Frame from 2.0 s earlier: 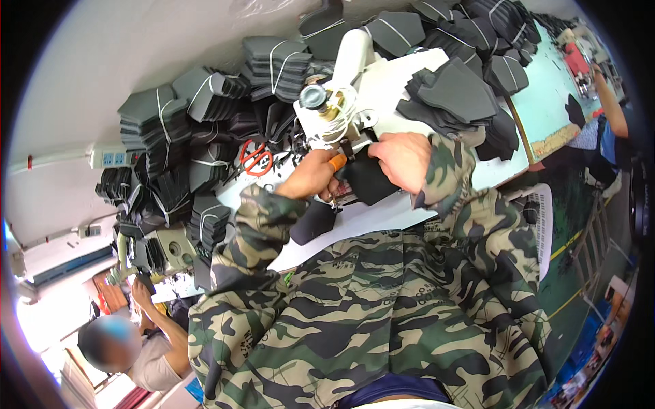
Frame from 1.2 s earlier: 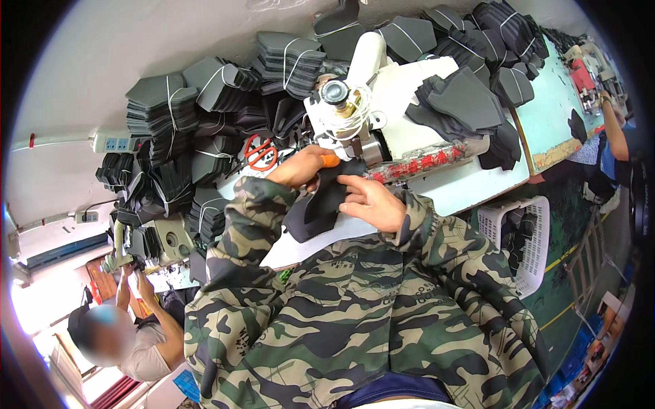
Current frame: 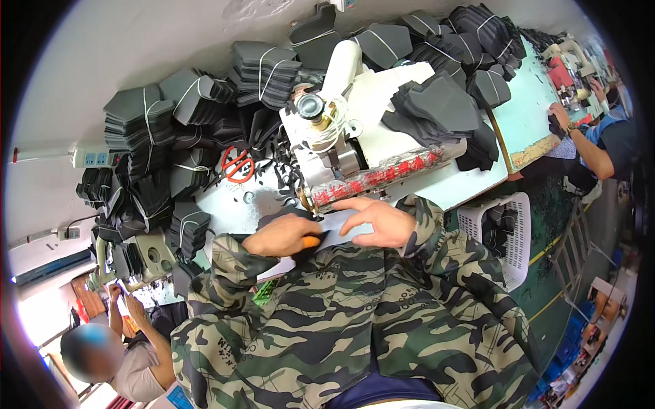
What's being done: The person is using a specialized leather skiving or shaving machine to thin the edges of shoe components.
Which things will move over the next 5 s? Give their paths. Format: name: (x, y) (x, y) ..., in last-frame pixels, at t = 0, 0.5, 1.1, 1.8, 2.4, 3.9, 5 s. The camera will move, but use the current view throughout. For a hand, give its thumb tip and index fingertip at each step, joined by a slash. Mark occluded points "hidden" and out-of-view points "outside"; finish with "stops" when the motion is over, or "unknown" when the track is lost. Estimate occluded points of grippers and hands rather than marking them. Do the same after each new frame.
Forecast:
black leather piece: (305, 241) (325, 200) (365, 183) (297, 211) (364, 168) (445, 100) (445, 100)
black leather piece: hidden (291, 235) (291, 235) (291, 235) (291, 235) (366, 184) (348, 192)
left hand: (314, 238)/(318, 232) (298, 181)/(307, 188) (326, 172)/(326, 174) (296, 180)/(302, 185) (301, 161)/(306, 168) (329, 172)/(328, 184) (321, 171)/(331, 178)
right hand: (357, 235)/(346, 228) (348, 188)/(344, 175) (389, 173)/(376, 167) (309, 237)/(303, 206) (386, 184)/(381, 168) (377, 171)/(366, 166) (368, 208)/(368, 190)

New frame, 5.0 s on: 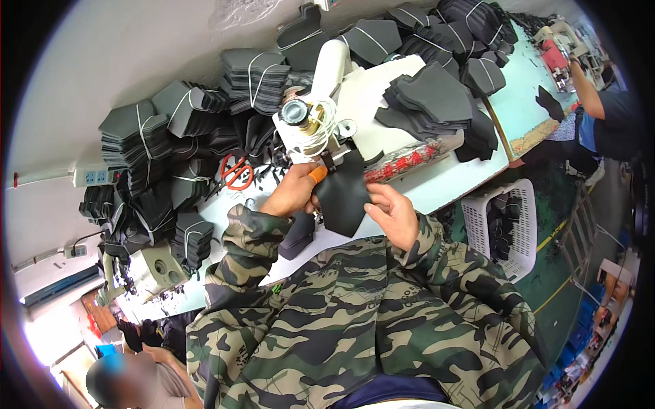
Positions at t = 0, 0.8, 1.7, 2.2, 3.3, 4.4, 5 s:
black leather piece: (343, 194) (433, 94) (433, 94) (433, 94) (433, 94) hidden hidden
black leather piece: (298, 233) (292, 233) (351, 184) (326, 217) (362, 177) (442, 89) (442, 89)
black leather piece: hidden hidden (293, 241) (293, 241) (293, 241) (296, 238) (325, 201)
left hand: (318, 173)/(328, 179) (289, 226)/(283, 217) (325, 170)/(326, 182) (316, 195)/(321, 206) (315, 182)/(321, 182) (298, 238)/(295, 235) (304, 182)/(310, 186)
right hand: (367, 206)/(367, 188) (366, 210)/(357, 197) (367, 169)/(357, 165) (341, 224)/(335, 207) (378, 190)/(371, 179) (361, 234)/(350, 226) (355, 190)/(347, 179)

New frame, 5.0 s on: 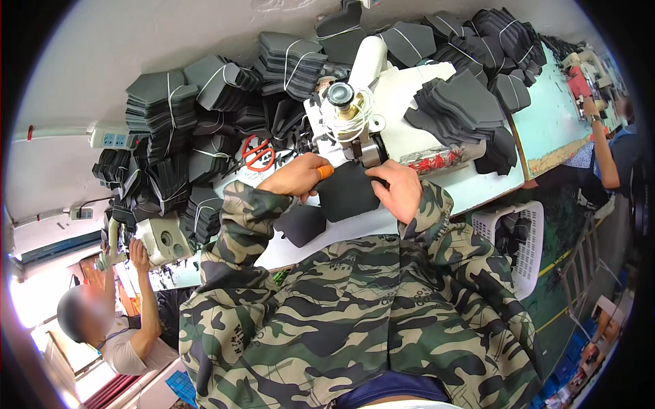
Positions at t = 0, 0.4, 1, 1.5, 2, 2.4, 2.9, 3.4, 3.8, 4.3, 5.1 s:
black leather piece: (348, 191) (381, 179) (332, 197) (362, 187) (448, 113) (474, 96) stops
black leather piece: (301, 223) (301, 223) (301, 223) (301, 223) (301, 223) (307, 223) (353, 222) (356, 201) (343, 194) (384, 179) (328, 189)
left hand: (328, 171)/(332, 176) (342, 169)/(350, 171) (334, 169)/(338, 178) (341, 163)/(351, 169) (304, 164)/(297, 169) (299, 224)/(289, 207) (344, 217)/(346, 210) (336, 189)/(340, 200) (325, 171)/(328, 179) (348, 163)/(350, 176) (338, 164)/(339, 171)
right hand: (377, 185)/(370, 174) (392, 169)/(384, 165) (342, 220)/(339, 195) (382, 204)/(381, 187) (471, 137)/(471, 126) (467, 126)/(474, 110) (377, 223)/(369, 214) (386, 193)/(379, 181) (368, 189)/(364, 176) (393, 167)/(387, 161) (336, 221)/(336, 190)

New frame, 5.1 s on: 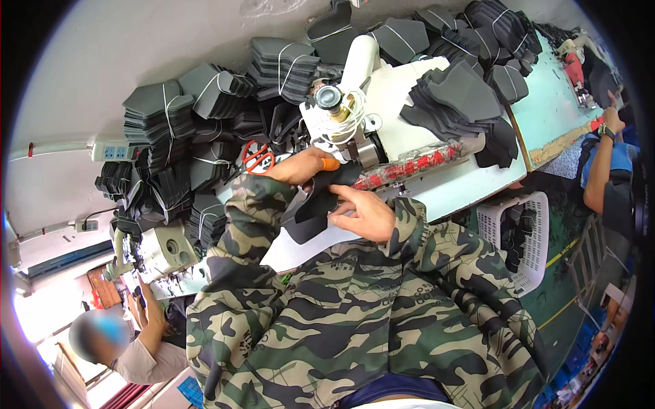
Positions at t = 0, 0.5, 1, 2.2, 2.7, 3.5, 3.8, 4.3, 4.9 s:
black leather piece: (325, 191) (378, 175) (464, 91) stops
black leather piece: (302, 228) (302, 228) (312, 225) (349, 191) (386, 176) (328, 197) (327, 213) (341, 187) (369, 187)
left hand: (335, 165)/(336, 172) (330, 158)/(335, 169) (311, 218)/(298, 205) (334, 163)/(338, 172) (335, 173)/(346, 172) (331, 168)/(333, 177) (331, 178)/(335, 186) (343, 154)/(344, 164) (338, 165)/(347, 169)
right hand: (334, 223)/(333, 191) (397, 190)/(392, 174) (409, 170)/(410, 154) (376, 185)/(371, 172) (399, 169)/(390, 161) (329, 228)/(327, 195) (342, 240)/(337, 209) (345, 219)/(344, 187) (378, 202)/(373, 204)

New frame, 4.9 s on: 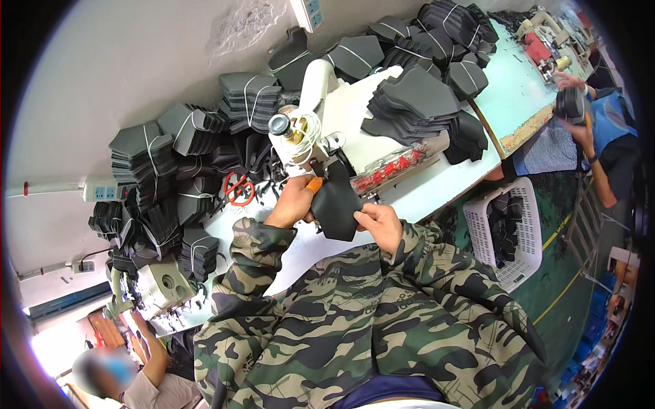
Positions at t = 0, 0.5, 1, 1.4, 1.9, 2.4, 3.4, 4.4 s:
black leather piece: (336, 201) (367, 148) (386, 96) (388, 112) (389, 112) (379, 129) hidden hidden
large stack of black leather pieces: (411, 106) (411, 106) (382, 108) (384, 116) (385, 115) (373, 131) (368, 155) (366, 123)
small stack of black leather pieces: (467, 138) (467, 138) (467, 138) (467, 138) (467, 138) (467, 138) (374, 82) hidden
left hand: (313, 186)/(323, 188) (317, 191)/(319, 200) (370, 136)/(347, 127) (380, 122)/(347, 111) (386, 124)/(353, 101) (374, 138)/(341, 116) (348, 168)/(357, 130) (302, 201)/(279, 181)
right hand: (356, 215)/(352, 218) (392, 167)/(389, 152) (389, 82)/(392, 85) (404, 105)/(397, 100) (406, 112)/(400, 100) (470, 118)/(479, 116) (406, 99)/(392, 59) (380, 133)/(361, 69)

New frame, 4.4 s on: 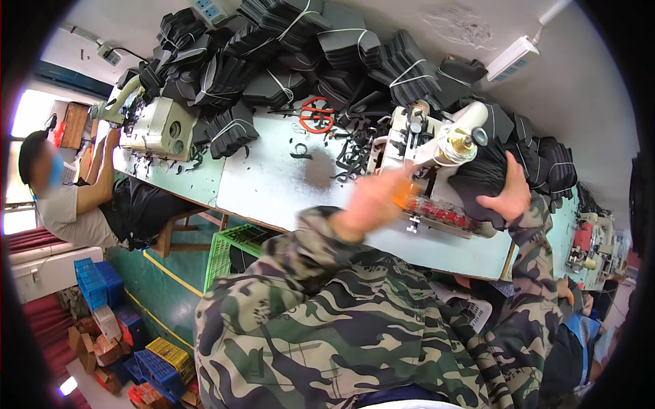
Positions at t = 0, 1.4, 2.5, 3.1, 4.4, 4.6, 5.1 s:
large stack of black leather pieces: (481, 184) (355, 281) (390, 327) (373, 315) (413, 358) (420, 353) (405, 324)
white rubber band: hidden hidden (309, 159) hidden (397, 349) (413, 349) hidden
left hand: (408, 195)/(413, 165) (336, 248)/(351, 237) (304, 153)/(302, 147) (359, 279)/(373, 276) (395, 338)/(402, 334) (378, 325)/(381, 320) (353, 320)/(353, 313)
right hand: (484, 199)/(510, 152) (325, 290)/(348, 209) (397, 359)/(404, 303) (380, 339)/(379, 291) (401, 356)/(401, 342) (414, 353)/(417, 349) (395, 328)/(403, 321)

